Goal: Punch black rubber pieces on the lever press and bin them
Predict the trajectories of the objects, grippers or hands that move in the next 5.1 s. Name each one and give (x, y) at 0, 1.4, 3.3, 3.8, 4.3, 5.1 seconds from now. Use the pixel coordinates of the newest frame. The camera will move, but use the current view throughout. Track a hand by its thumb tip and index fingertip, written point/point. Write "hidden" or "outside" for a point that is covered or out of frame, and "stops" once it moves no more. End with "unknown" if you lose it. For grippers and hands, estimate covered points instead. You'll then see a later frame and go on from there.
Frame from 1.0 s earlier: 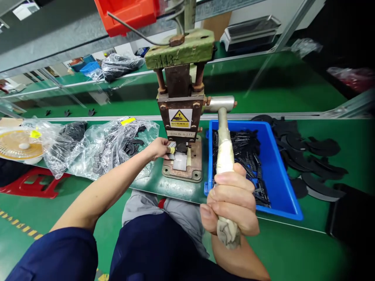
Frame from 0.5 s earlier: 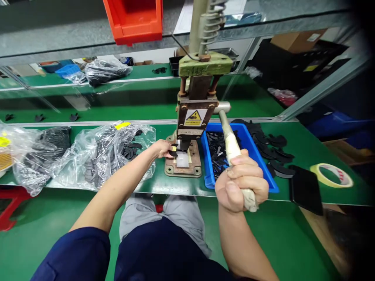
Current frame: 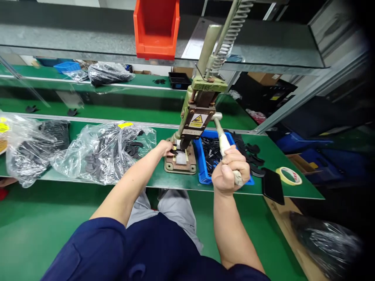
tape-wrapped press lever: (225, 145) (226, 144) (227, 145) (228, 145) (226, 144) (258, 121)
curved black rubber piece: hidden (146, 136) (186, 143) hidden hidden (173, 145)
right hand: (222, 165)/(227, 172) (222, 165)/(226, 173) (219, 168)/(230, 173) (221, 167)/(233, 178) (222, 165)/(229, 174) (246, 130)/(275, 109)

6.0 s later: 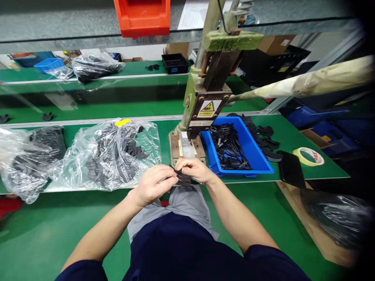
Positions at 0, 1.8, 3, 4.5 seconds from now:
curved black rubber piece: (183, 180) (85, 112) stops
curved black rubber piece: (182, 176) (85, 111) stops
thin black strip: hidden hidden (227, 149) (188, 186)
left hand: (171, 181)/(179, 183) (140, 125)/(140, 122) (170, 156)/(170, 154) (182, 187)/(183, 187)

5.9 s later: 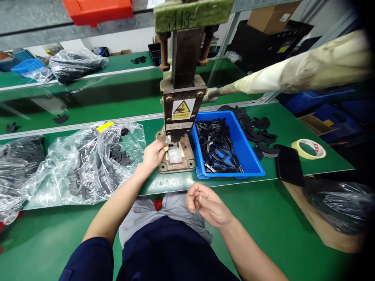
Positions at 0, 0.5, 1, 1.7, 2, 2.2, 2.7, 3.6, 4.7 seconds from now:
tape-wrapped press lever: (293, 72) (293, 72) hidden hidden hidden (224, 141) stops
curved black rubber piece: hidden hidden hidden hidden hidden hidden hidden (142, 159) (151, 155)
left hand: (166, 147)/(168, 147) (163, 152)/(172, 147) (164, 152)/(173, 148) (115, 164)/(110, 155) (117, 162)/(114, 156) (123, 157)/(125, 154) (147, 160)/(147, 159) (144, 163)/(141, 158) (142, 161)/(146, 161)
right hand: (199, 196)/(191, 195) (275, 155)/(252, 142) unknown

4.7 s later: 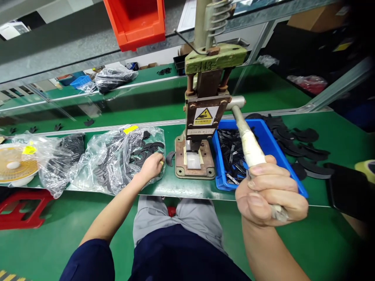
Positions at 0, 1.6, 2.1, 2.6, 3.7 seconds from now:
curved black rubber piece: (169, 158) (184, 154) stops
left hand: (161, 163)/(165, 163) (193, 149)/(182, 150) unknown

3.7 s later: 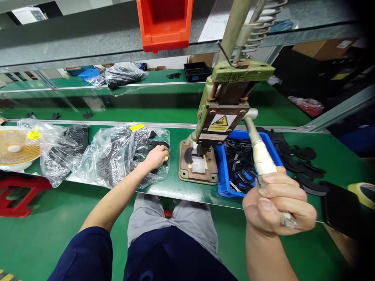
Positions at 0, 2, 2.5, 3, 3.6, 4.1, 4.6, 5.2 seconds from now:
tape-wrapped press lever: (263, 158) hidden hidden (264, 158) (288, 158) outside stops
curved black rubber piece: (188, 155) (188, 155) (188, 155) (188, 155) (189, 159) (180, 157) (184, 174) (201, 217)
curved black rubber piece: (161, 146) (195, 148) (192, 147) (190, 146) (189, 152) (180, 154) (184, 172) (197, 216)
left hand: (165, 156)/(168, 158) (197, 154)/(192, 149) unknown

